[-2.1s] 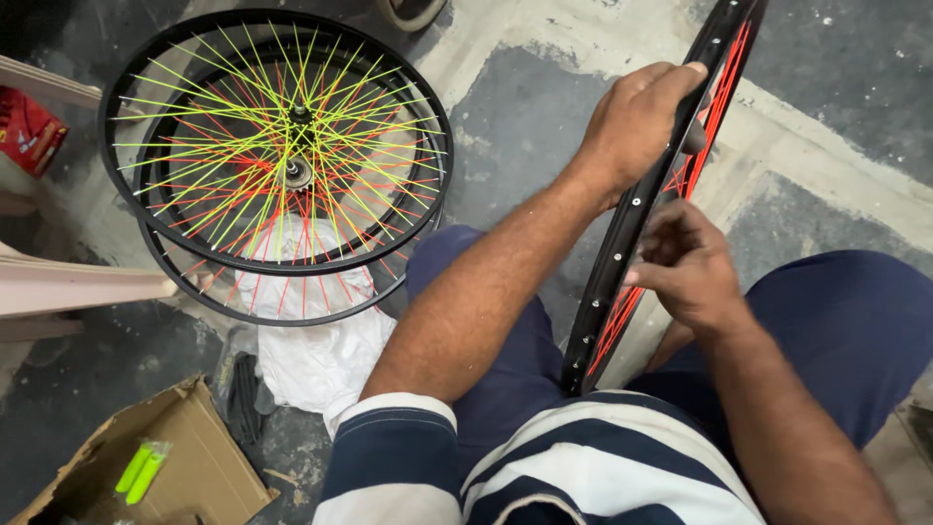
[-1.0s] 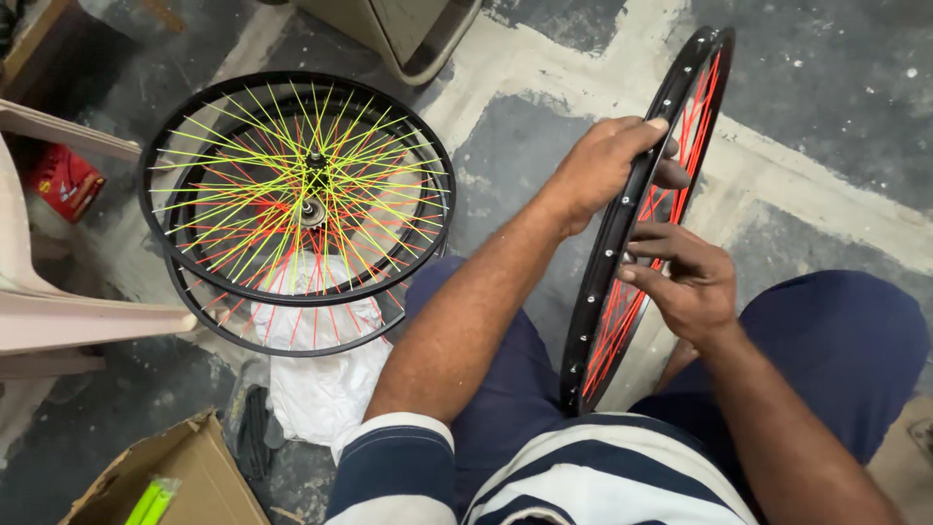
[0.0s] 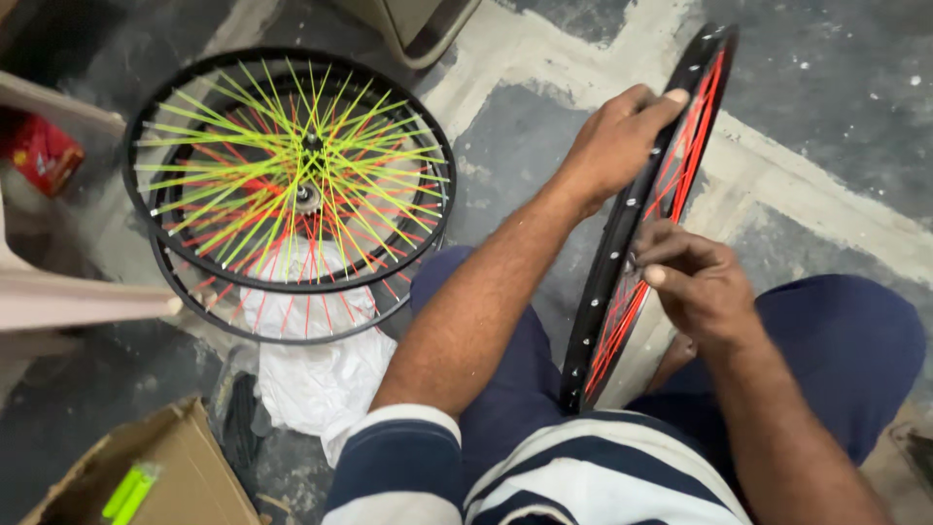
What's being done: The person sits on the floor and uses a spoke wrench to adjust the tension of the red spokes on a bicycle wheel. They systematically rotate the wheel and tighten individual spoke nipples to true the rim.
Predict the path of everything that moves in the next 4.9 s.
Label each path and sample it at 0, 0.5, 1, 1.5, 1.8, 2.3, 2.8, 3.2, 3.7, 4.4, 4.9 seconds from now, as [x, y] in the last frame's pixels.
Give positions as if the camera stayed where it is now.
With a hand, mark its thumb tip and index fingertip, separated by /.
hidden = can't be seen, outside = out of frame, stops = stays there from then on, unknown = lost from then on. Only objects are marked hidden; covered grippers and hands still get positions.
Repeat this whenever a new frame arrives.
left hand: [678, 97]/[660, 134] [682, 96]/[671, 134] [679, 102]/[670, 134] [689, 100]/[683, 138] [688, 101]/[681, 137] [684, 96]/[675, 136] [687, 102]/[681, 141] [697, 80]/[680, 91] [680, 105]/[678, 144] stops
right hand: [635, 282]/[636, 248] [606, 275]/[612, 246] [642, 288]/[639, 250] [609, 275]/[614, 244] [623, 277]/[623, 234] [627, 284]/[625, 250] [626, 275]/[640, 252] [648, 270]/[636, 248] [645, 295]/[649, 271] [598, 275]/[603, 245] [631, 290]/[627, 262]

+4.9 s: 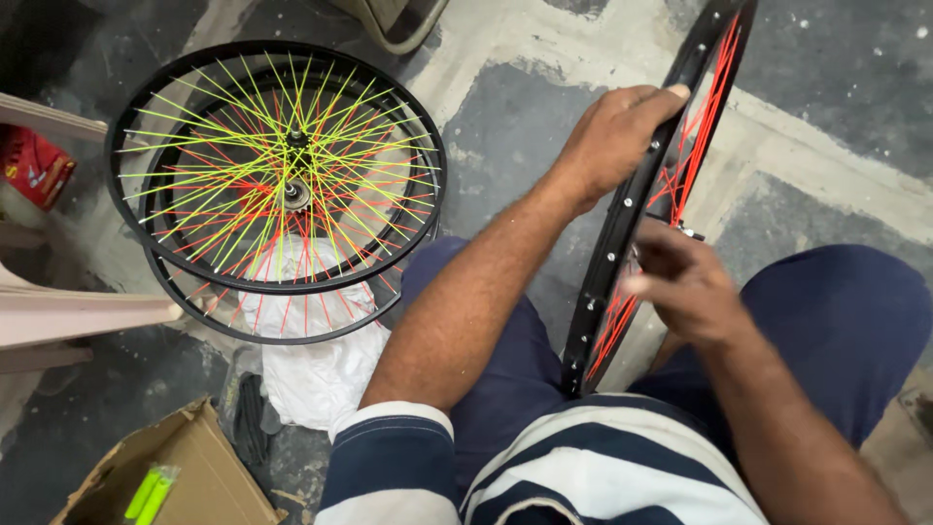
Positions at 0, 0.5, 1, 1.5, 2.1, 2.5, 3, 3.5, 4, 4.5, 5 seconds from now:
left hand: [684, 87]/[678, 132] [689, 79]/[680, 135] [674, 75]/[681, 127] [685, 76]/[679, 132] [686, 83]/[686, 131] [688, 77]/[683, 132] [680, 76]/[681, 127] [683, 85]/[678, 138] [680, 83]/[680, 135] [668, 64]/[647, 88] [665, 79]/[679, 92]
right hand: [631, 284]/[626, 256] [609, 282]/[609, 252] [627, 286]/[616, 250] [614, 280]/[614, 238] [616, 279]/[630, 260] [613, 278]/[615, 232] [618, 293]/[615, 242] [641, 278]/[630, 247] [628, 283]/[595, 252] [628, 288]/[629, 269] [639, 281]/[651, 260]

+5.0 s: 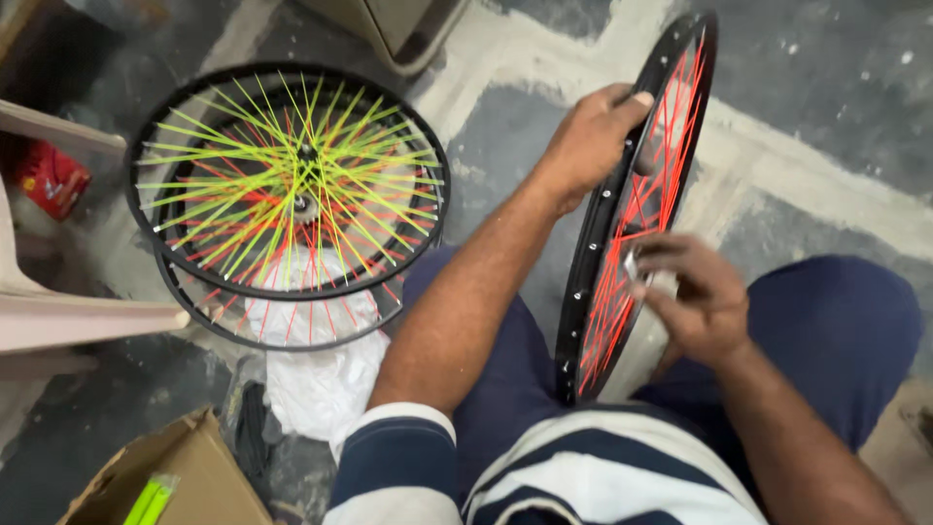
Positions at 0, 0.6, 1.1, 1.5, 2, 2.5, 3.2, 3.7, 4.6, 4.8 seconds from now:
small metal spoke wrench: [636, 267] [619, 254] [609, 265] [613, 266] [614, 256] [609, 267] [613, 270] [613, 268] [626, 251] [617, 250]
left hand: [646, 99]/[661, 111] [643, 99]/[654, 113] [636, 98]/[644, 123] [640, 95]/[647, 122] [647, 100]/[653, 125] [643, 99]/[652, 123] [641, 100]/[649, 124] [643, 104]/[651, 128] [642, 93]/[651, 118] [644, 90]/[654, 115]
right hand: [626, 286]/[636, 266] [602, 262]/[603, 238] [596, 285]/[591, 245] [608, 284]/[598, 252] [600, 275]/[602, 249] [605, 291]/[595, 248] [609, 287]/[599, 253] [618, 279]/[612, 258] [628, 273]/[628, 250] [618, 251]/[611, 241]

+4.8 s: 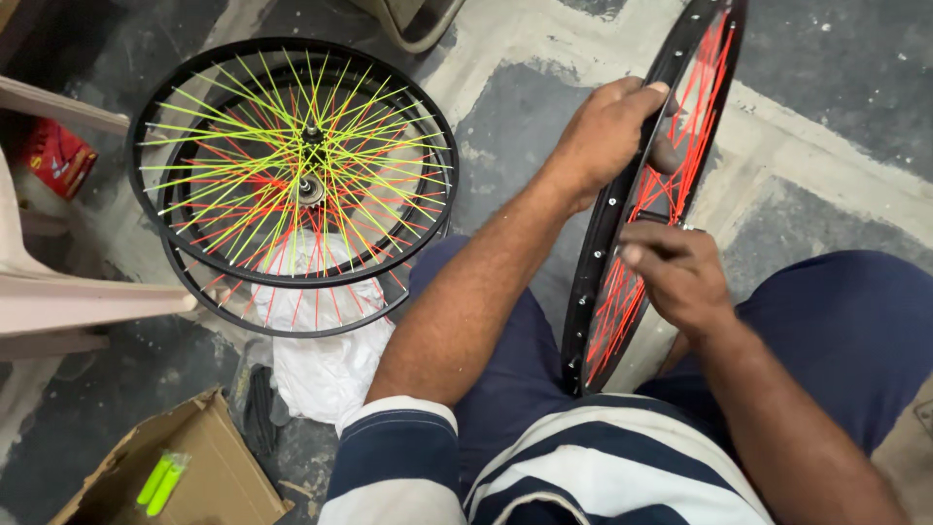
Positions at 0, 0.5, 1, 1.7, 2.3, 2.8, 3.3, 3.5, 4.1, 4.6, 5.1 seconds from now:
small metal spoke wrench: [624, 251] [622, 269] [620, 269] [621, 271] [621, 264] [615, 271] [617, 270] [621, 270] [625, 268] [628, 275] [629, 278]
left hand: [657, 85]/[667, 111] [655, 86]/[660, 124] [661, 85]/[662, 124] [664, 87]/[665, 126] [665, 84]/[667, 125] [656, 86]/[659, 124] [663, 86]/[665, 126] [666, 82]/[666, 124] [669, 87]/[666, 129] [676, 87]/[669, 136] [678, 92]/[667, 139]
right hand: [625, 252]/[618, 241] [627, 293]/[619, 261] [602, 281]/[601, 252] [597, 282]/[599, 255] [609, 280]/[615, 258] [607, 294]/[597, 249] [630, 287]/[621, 266] [590, 281]/[590, 246] [621, 288]/[606, 254] [593, 284]/[595, 244] [632, 287]/[633, 266]

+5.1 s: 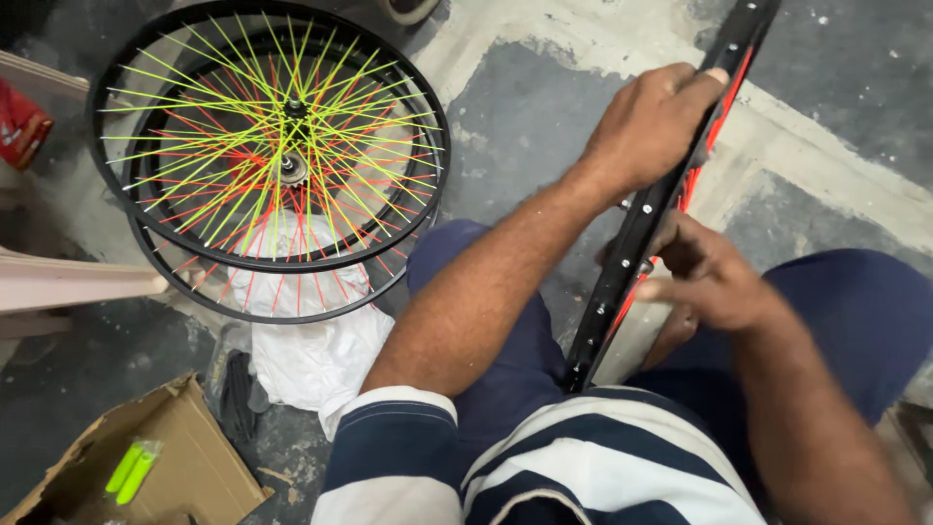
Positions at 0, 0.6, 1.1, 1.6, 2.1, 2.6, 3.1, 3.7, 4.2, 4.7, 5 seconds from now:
black bicycle wheel with red spokes: [669, 184] [670, 178] [669, 181] [667, 182] [651, 202] [659, 204] [661, 208] [661, 218] [665, 207] [666, 196] [670, 195]
small metal spoke wrench: [646, 267] [652, 260] [646, 264] [644, 259] [618, 269] [642, 254] [602, 314] [582, 341] [680, 273] [639, 242] [637, 224]
left hand: [720, 69]/[699, 121] [717, 64]/[700, 116] [716, 67]/[700, 115] [710, 66]/[693, 116] [688, 38]/[685, 42] [702, 50]/[713, 48] [714, 46]/[720, 54] [709, 55]/[716, 52] [693, 55]/[695, 87] [699, 59]/[695, 94] [694, 59]/[689, 95]
right hand: [648, 277]/[650, 255] [624, 268]/[636, 239] [627, 281]/[614, 247] [630, 271]/[645, 245] [622, 276]/[620, 261] [645, 264]/[642, 240] [603, 335]/[613, 316] [599, 348]/[598, 325] [707, 276]/[704, 263] [634, 259]/[649, 237] [642, 226]/[633, 222]

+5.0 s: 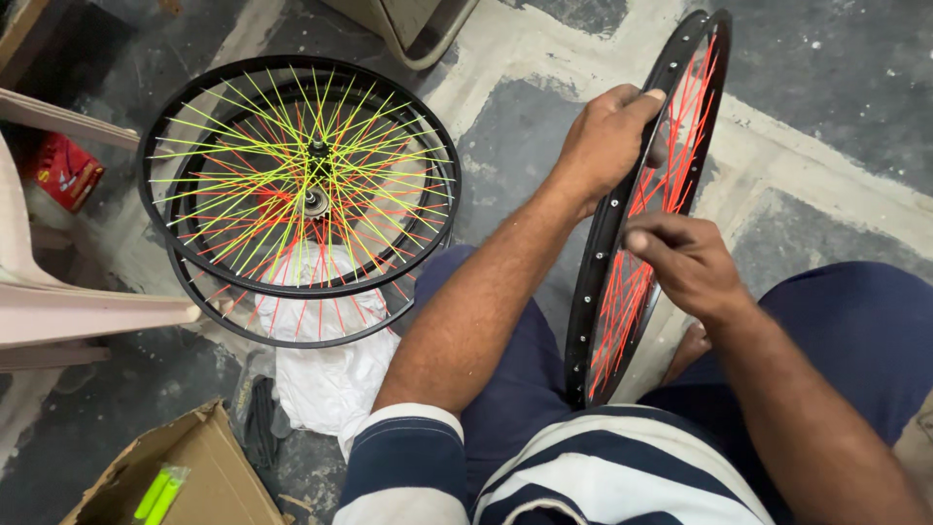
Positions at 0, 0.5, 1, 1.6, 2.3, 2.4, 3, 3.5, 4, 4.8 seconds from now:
black bicycle wheel with red spokes: [650, 211] [645, 207] [641, 201] [640, 200] [644, 202] [641, 203] [642, 200] [637, 202] [635, 199] [642, 204]
small metal spoke wrench: [627, 241] [617, 260] [625, 242] [619, 259] [618, 255] [618, 261] [621, 254] [614, 259] [614, 256] [622, 261]
right hand: [631, 243]/[623, 239] [589, 268]/[588, 236] [630, 249]/[622, 245] [599, 267]/[600, 236] [602, 272]/[615, 247] [590, 276]/[595, 243] [612, 271]/[608, 235] [596, 281]/[595, 228] [605, 268]/[616, 248] [593, 274]/[602, 245]

